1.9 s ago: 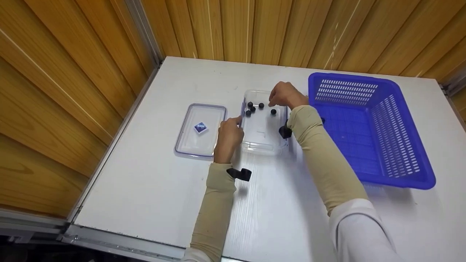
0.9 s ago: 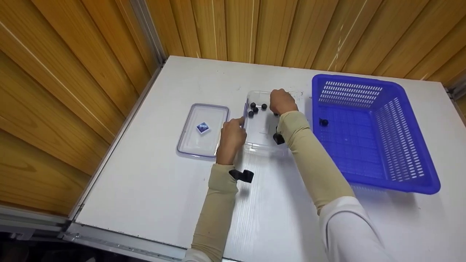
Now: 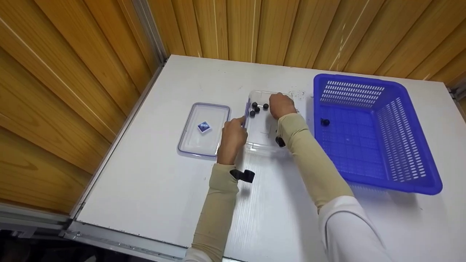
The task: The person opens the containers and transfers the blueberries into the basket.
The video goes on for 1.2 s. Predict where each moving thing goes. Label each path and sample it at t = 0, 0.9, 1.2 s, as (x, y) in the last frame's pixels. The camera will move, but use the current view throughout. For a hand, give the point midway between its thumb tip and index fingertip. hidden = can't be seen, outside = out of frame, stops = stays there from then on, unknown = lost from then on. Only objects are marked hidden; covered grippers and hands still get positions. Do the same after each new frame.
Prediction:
dark blueberry: hidden (273, 101) (284, 96)
right hand: (279, 109) (278, 102) (289, 96)

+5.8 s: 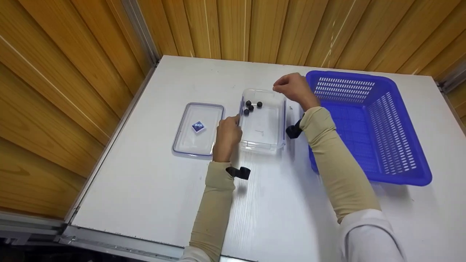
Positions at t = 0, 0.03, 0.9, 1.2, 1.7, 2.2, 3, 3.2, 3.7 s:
dark blueberry: (246, 112) (246, 112) (246, 112) (246, 112) (246, 116) (248, 115) (256, 100) (259, 98) (271, 90)
right hand: (278, 90) (276, 91) (253, 112) (254, 115) (251, 118) (252, 116) (262, 101) (264, 99) (276, 92)

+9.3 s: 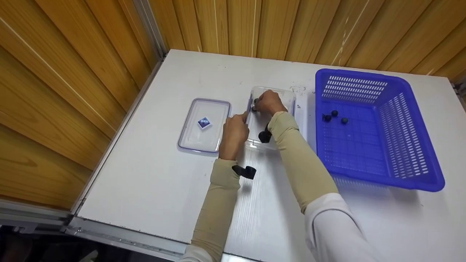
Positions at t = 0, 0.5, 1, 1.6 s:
dark blueberry: (254, 109) (255, 107) (260, 96) (285, 83)
right hand: (259, 110) (259, 109) (265, 97) (291, 85)

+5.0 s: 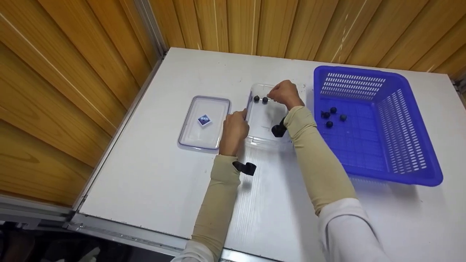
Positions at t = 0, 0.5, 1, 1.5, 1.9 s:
dark blueberry: (265, 100) (265, 100) (264, 101) (263, 99) (271, 86)

